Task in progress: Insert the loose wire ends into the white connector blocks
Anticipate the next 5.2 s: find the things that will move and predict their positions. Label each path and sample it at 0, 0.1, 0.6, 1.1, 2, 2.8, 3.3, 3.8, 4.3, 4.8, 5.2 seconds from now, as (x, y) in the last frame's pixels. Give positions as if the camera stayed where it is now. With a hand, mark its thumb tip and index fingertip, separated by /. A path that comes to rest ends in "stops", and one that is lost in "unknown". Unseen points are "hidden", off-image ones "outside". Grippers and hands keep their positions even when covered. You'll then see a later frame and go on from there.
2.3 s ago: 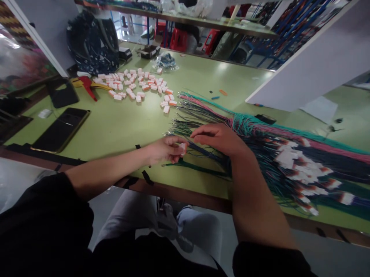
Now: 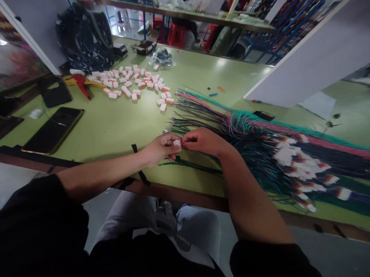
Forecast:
white connector block: (177, 144) (180, 146) (181, 148) (182, 148) (180, 144) (180, 144) (179, 145) (179, 146) (187, 150) stops
thin black wire: (192, 142) (197, 150) (198, 150) (198, 148) hidden hidden hidden hidden hidden hidden hidden
thin dark wire: hidden hidden (206, 119) (215, 112) (190, 139) (189, 141) (189, 145) (191, 145) (210, 143) (207, 141) hidden
left hand: (185, 148)/(180, 144) (186, 150)/(182, 145) (186, 152)/(184, 146) (185, 152)/(185, 145) (184, 149)/(186, 141) (184, 148)/(185, 141) (184, 149)/(184, 144) (185, 149)/(182, 145) (188, 155)/(193, 150) stops
right hand: (184, 145)/(184, 149) (189, 136)/(188, 140) (215, 119)/(212, 121) (222, 111)/(219, 111) (191, 138)/(189, 141) (191, 142)/(193, 145) (185, 145)/(187, 150) (185, 145)/(186, 150) (224, 108)/(218, 109) (218, 117)/(215, 117) (215, 114)/(212, 116)

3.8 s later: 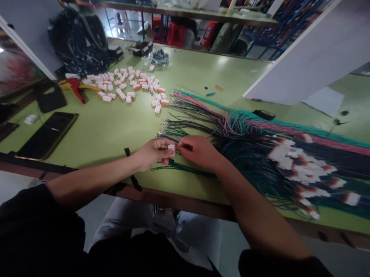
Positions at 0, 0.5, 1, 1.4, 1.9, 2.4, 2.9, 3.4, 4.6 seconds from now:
white connector block: (172, 148) (179, 153) (181, 151) (181, 152) (181, 152) (181, 152) (181, 153) (181, 151) (178, 144)
thin dark wire: (184, 148) (202, 145) (200, 144) hidden hidden hidden hidden hidden hidden
thin gray wire: hidden hidden (208, 112) (206, 113) (207, 112) (209, 111) (209, 111) (219, 106) (189, 141)
left hand: (178, 152)/(175, 148) (180, 158)/(185, 153) (183, 156)/(185, 150) (183, 157)/(186, 150) (185, 157)/(186, 150) (185, 157)/(186, 150) (186, 157)/(185, 150) (186, 156)/(184, 150) (182, 147)/(184, 140)
right hand: (179, 148)/(179, 152) (220, 108)/(213, 110) (214, 117)/(211, 118) (211, 115)/(208, 117) (211, 116)/(208, 117) (212, 114)/(209, 114) (215, 113)/(208, 112) (218, 107)/(215, 111) (192, 140)/(190, 143)

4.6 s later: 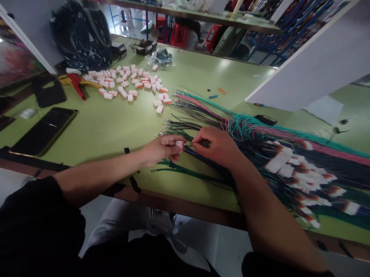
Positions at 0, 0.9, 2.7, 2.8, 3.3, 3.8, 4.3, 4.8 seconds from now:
white connector block: (180, 145) (179, 145) (183, 159) (183, 159) (181, 149) (180, 148) stops
thin gray wire: (191, 143) (189, 144) (204, 144) (203, 144) (201, 138) hidden hidden hidden
thin pink wire: hidden hidden hidden (218, 116) (222, 117) (234, 115) (205, 133) (196, 141)
left hand: (183, 149)/(186, 142) (183, 151)/(183, 141) (185, 164)/(183, 158) (185, 164)/(183, 158) (185, 154)/(183, 147) (186, 152)/(182, 144) stops
right hand: (194, 143)/(192, 146) (195, 144)/(194, 148) (226, 115)/(222, 116) (224, 118)/(221, 120) (226, 115)/(227, 115) (236, 102)/(230, 106) (196, 135)/(189, 132) (193, 140)/(191, 145)

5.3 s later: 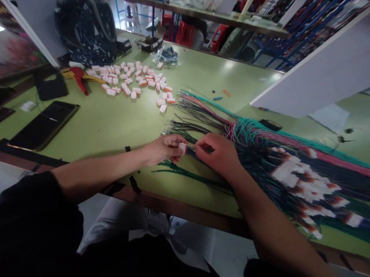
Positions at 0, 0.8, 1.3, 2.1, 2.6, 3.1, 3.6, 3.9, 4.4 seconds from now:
thin pink wire: (201, 145) (224, 138) (210, 144) (209, 143) (200, 147) hidden hidden hidden hidden
thin teal wire: hidden hidden (228, 112) (215, 123) (203, 134) (195, 142) (192, 142) (189, 145) (189, 145)
right hand: (197, 145)/(197, 149) (191, 145)/(189, 149) (232, 114)/(229, 115) unknown

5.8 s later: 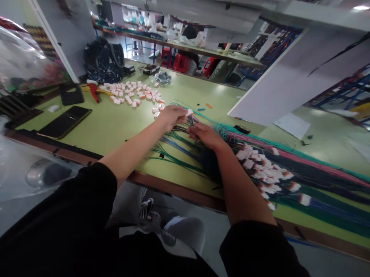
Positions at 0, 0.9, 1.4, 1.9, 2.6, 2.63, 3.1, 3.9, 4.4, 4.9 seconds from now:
white connector block: (189, 113) (212, 118) (212, 117) (207, 117) (208, 117) (208, 117) (210, 117) (217, 120) (225, 127) (222, 132)
black tape strip: hidden hidden hidden (240, 129) (206, 128) (206, 127) (207, 129) (204, 119) (211, 136) (207, 135)
left hand: (187, 114)/(189, 112) (210, 127)/(208, 133) (203, 130)/(203, 130) (200, 130)/(200, 128) (202, 131)/(200, 128) (202, 132)/(200, 128) (204, 127)/(202, 129) (214, 130)/(208, 127) (212, 136)/(211, 133) (214, 122)/(210, 127)
right hand: (188, 127)/(188, 133) (210, 120)/(206, 116) (208, 115)/(210, 120) (239, 115)/(241, 112) (210, 130)/(205, 133) (211, 130)/(206, 132) (210, 130)/(205, 130) (206, 129)/(207, 124) (214, 131)/(215, 132) (210, 130)/(211, 132)

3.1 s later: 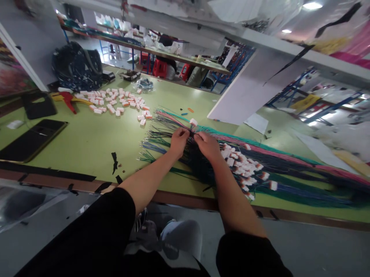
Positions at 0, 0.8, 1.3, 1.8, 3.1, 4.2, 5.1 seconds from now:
white connector block: (194, 122) (200, 125) (207, 132) (205, 135) (208, 133) (185, 119) hidden
black tape strip: (191, 133) (188, 125) (196, 140) (192, 139) (192, 137) (188, 132) hidden
left hand: (189, 131)/(188, 134) (198, 134)/(192, 132) (197, 140)/(196, 138) (197, 127)/(194, 132) (195, 129)/(191, 130) (189, 134)/(189, 140) (216, 144)/(217, 143)
right hand: (194, 134)/(190, 134) (191, 134)/(191, 129) (198, 136)/(199, 136) (194, 135)/(196, 137) (194, 132)/(194, 135) (190, 139)/(190, 135) (269, 137)/(251, 133)

